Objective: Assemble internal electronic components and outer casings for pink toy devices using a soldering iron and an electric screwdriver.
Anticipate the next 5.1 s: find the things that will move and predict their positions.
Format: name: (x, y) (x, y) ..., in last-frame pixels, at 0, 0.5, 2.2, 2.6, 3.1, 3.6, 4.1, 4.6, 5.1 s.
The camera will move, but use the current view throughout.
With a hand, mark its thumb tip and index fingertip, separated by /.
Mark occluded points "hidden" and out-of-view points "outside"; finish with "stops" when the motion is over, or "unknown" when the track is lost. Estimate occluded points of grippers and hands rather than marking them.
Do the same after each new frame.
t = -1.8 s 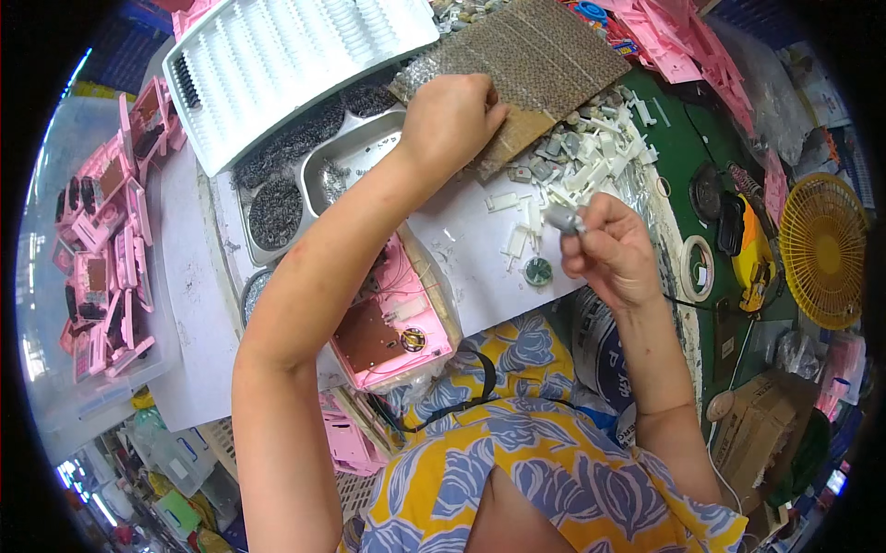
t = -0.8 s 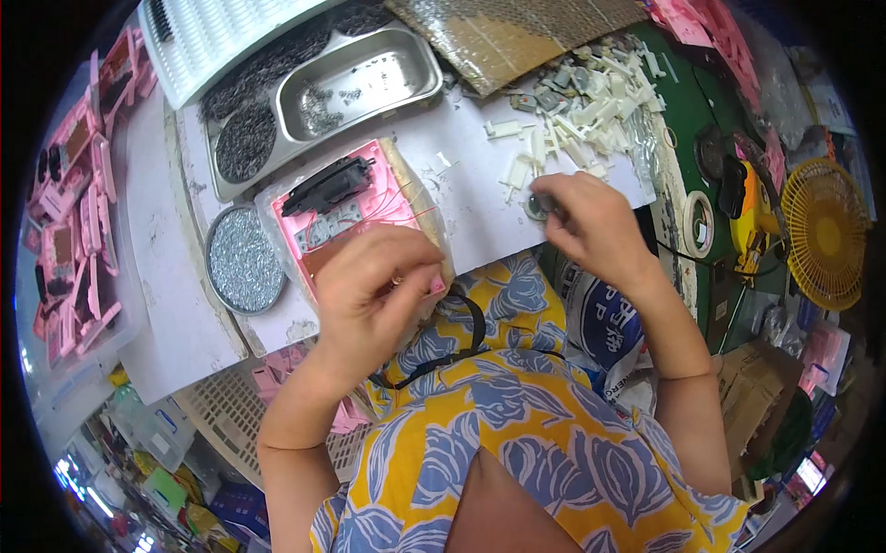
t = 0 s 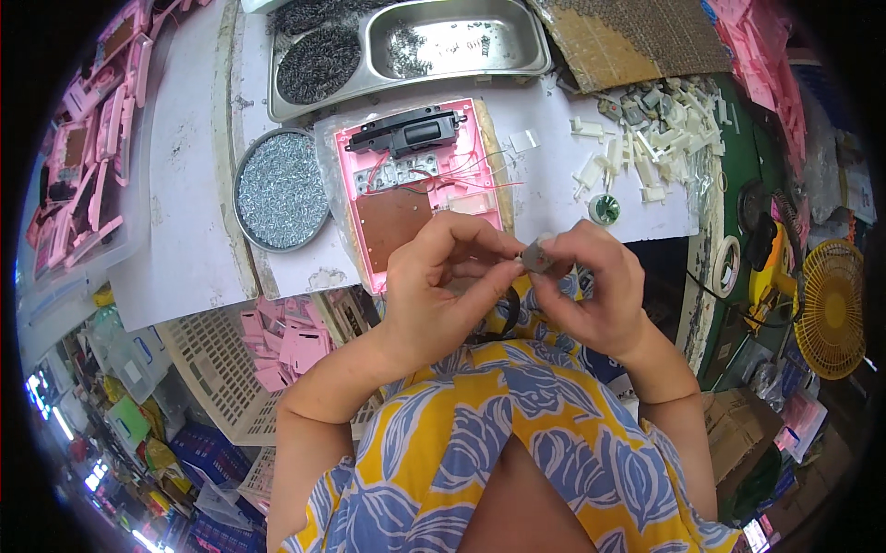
small silver motor: (536, 257) (526, 270) hidden hidden (464, 163) stops
black soldering iron: hidden hidden hidden hidden hidden hidden (797, 264) (631, 250) (585, 230)
left hand: (512, 270)/(502, 240) (496, 281)/(490, 263) (396, 169)/(381, 161) (415, 198)/(412, 165) (370, 199)/(352, 181) (429, 201)/(428, 196) (443, 192)/(440, 186) (456, 183)/(449, 176) (456, 184)/(449, 173)
right hand: (535, 275)/(544, 226) (532, 286)/(530, 261) (462, 178)/(460, 156) (447, 182)/(447, 168) (465, 211)/(463, 199) (534, 206)/(537, 198) (795, 250)/(795, 249) (620, 248)/(639, 227) (558, 228)/(578, 206)

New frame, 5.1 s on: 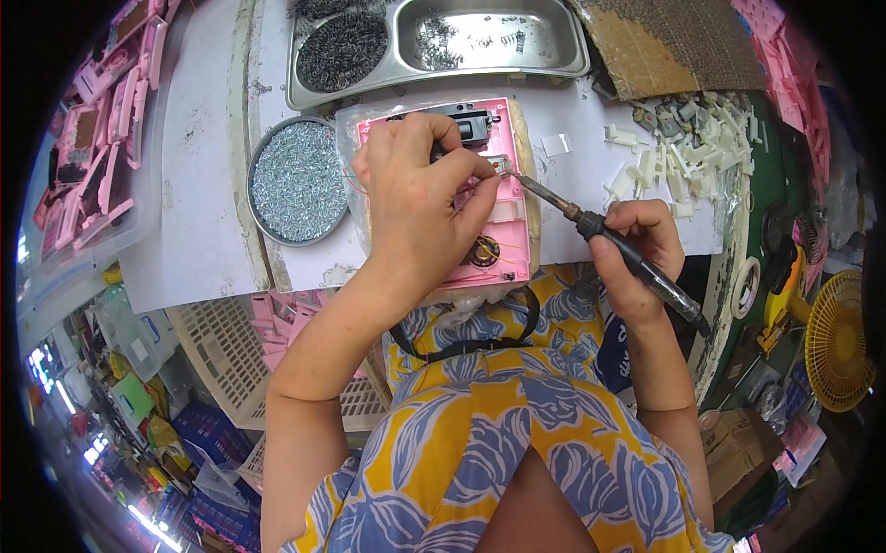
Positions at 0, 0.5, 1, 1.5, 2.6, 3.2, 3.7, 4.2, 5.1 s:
black soldering iron: (622, 250) (617, 264) (648, 249) (651, 251) (606, 246) (628, 255) (657, 237) (597, 163) (617, 168)
left hand: (486, 185)/(480, 174) (488, 186)/(480, 180) (489, 184)/(481, 173) (486, 185)/(481, 172) (493, 172)/(485, 164) (494, 171)/(485, 165) (389, 211)/(376, 187) (452, 170)/(449, 155) (445, 163)/(432, 157)
right hand: (590, 241)/(611, 219) (585, 252)/(608, 240) (617, 243)/(645, 224) (620, 246)/(650, 228) (572, 236)/(593, 220) (598, 246)/(626, 233) (629, 233)/(659, 216) (536, 171)/(552, 103) (566, 171)/(591, 104)

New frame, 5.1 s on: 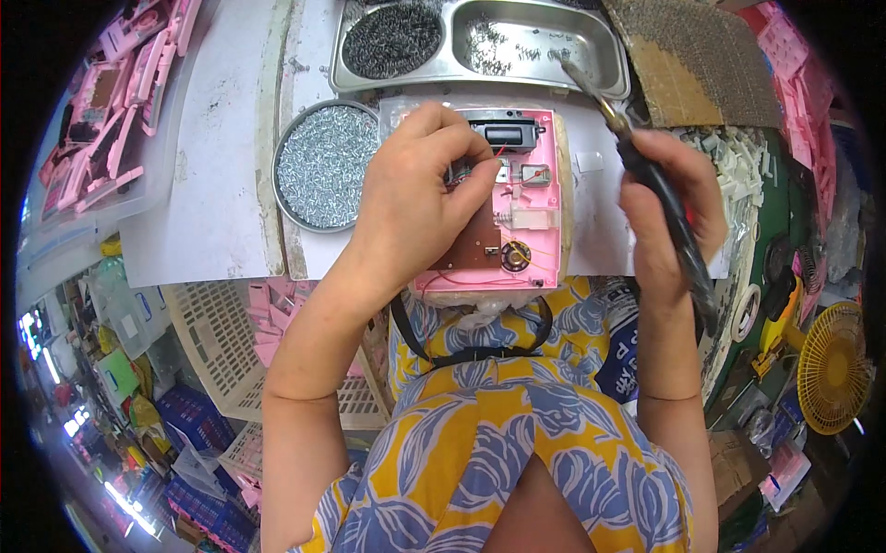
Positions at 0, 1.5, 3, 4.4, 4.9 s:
black soldering iron: (656, 191) (601, 242) (607, 238) (687, 259) (670, 291)
left hand: (489, 165)/(477, 157) (476, 159)/(463, 158) (476, 155)/(464, 154) (517, 248)/(531, 235) (516, 235)/(518, 226)
right hand: (608, 187)/(640, 129) (565, 228)/(572, 208) (565, 222)/(571, 199) (653, 261)/(681, 232) (647, 300)/(669, 268)

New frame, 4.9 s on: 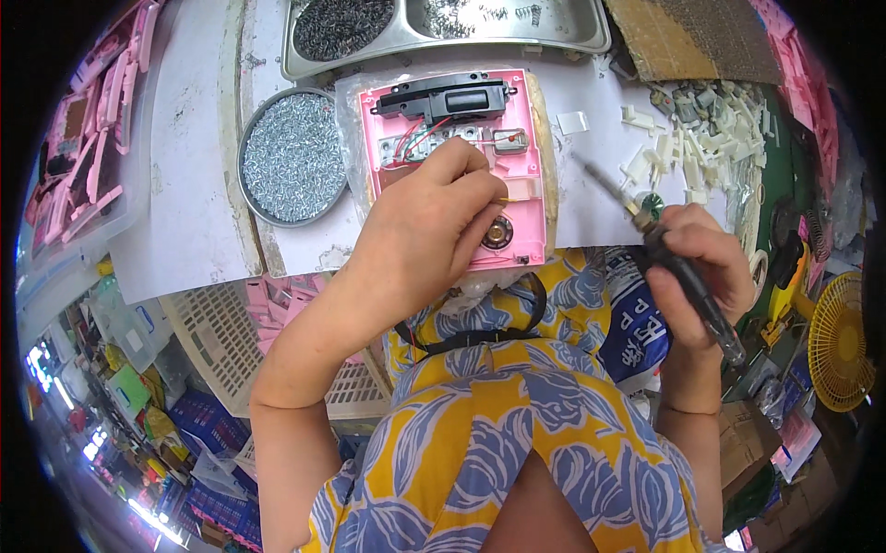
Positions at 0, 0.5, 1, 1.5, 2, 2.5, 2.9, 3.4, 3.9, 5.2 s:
black soldering iron: (671, 263) (617, 287) (622, 284) (618, 286) (623, 285) (644, 281) (659, 269) (638, 289) (623, 288) (816, 291)
right hand: (645, 273)/(668, 236) (591, 294)/(596, 264) (594, 288)/(598, 259) (589, 289)/(591, 261) (592, 288)/(596, 258) (618, 287)/(627, 254) (637, 278)/(651, 237) (615, 296)/(623, 264) (597, 293)/(600, 264) (821, 266)/(819, 266)

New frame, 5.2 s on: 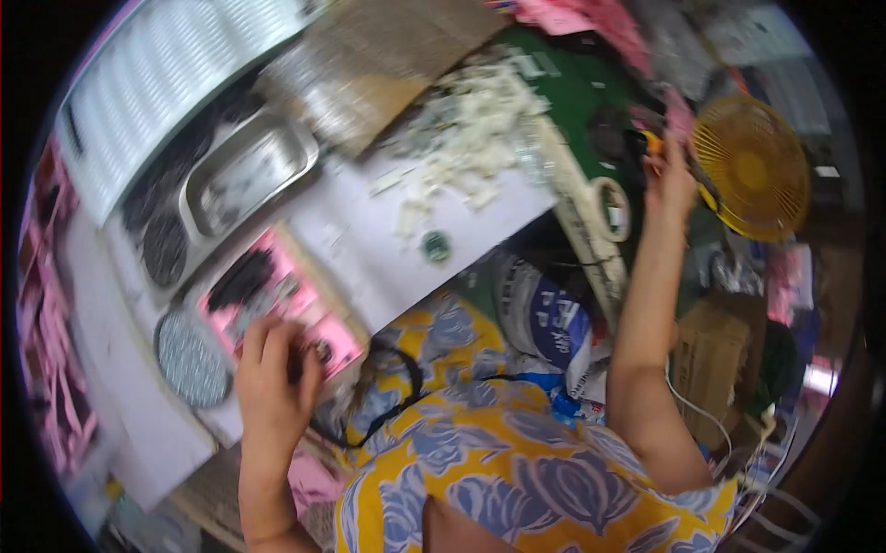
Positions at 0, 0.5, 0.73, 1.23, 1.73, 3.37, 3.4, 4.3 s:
pink plastic cover: hidden hidden hidden hidden hidden (556, 2) (556, 2) (573, 37)
left hand: (308, 347)/(304, 333) (312, 370)/(295, 333) (291, 337)/(287, 317) (276, 310)/(270, 292) (276, 309)/(276, 288) (307, 365)/(297, 295) (309, 367)/(298, 295) (332, 351)/(306, 273)
right hand: (676, 141)/(676, 142) (360, 354)/(340, 332) (350, 356)/(337, 326) (304, 274)/(325, 258) (309, 266)/(330, 251) (542, 31)/(548, 6) (563, 35)/(565, 8) (641, 85)/(637, 71)

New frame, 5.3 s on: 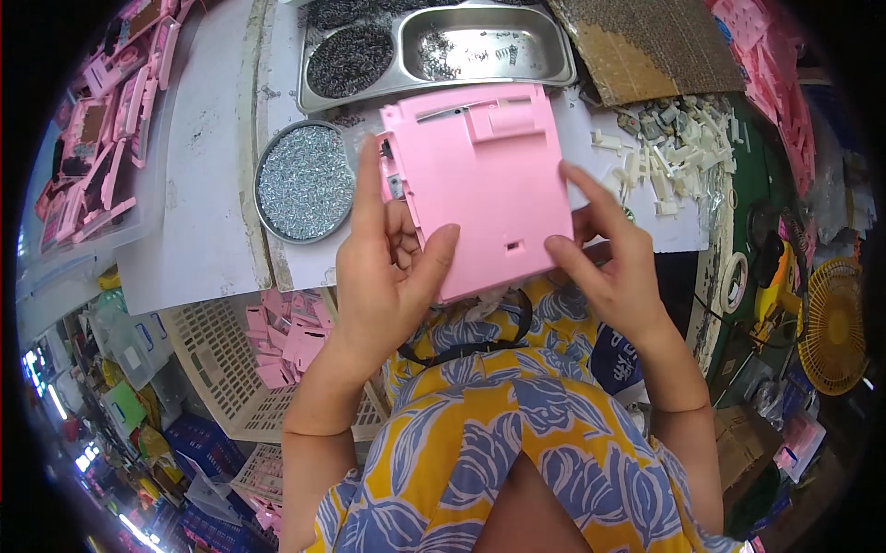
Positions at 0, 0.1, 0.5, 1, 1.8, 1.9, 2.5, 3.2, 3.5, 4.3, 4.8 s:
pink plastic cover: (480, 191) (478, 200) (468, 198) (450, 199) (437, 198) stops
gray electric screwdriver: hidden hidden hidden hidden hidden hidden hidden (605, 177) (612, 144) (667, 323) (672, 334)
left hand: (445, 230)/(378, 147) (441, 228)/(383, 147) (420, 210)/(393, 149) (408, 227)/(373, 177) (328, 178)/(318, 178) (320, 172)/(310, 177) (359, 179)/(350, 179) (474, 235)/(468, 224) (384, 183)/(368, 170) (282, 138)/(276, 151) (486, 271)/(487, 260)
right hand: (556, 233)/(564, 164) (538, 241)/(548, 172) (531, 223)/(525, 169) (514, 204)/(493, 152) unknown

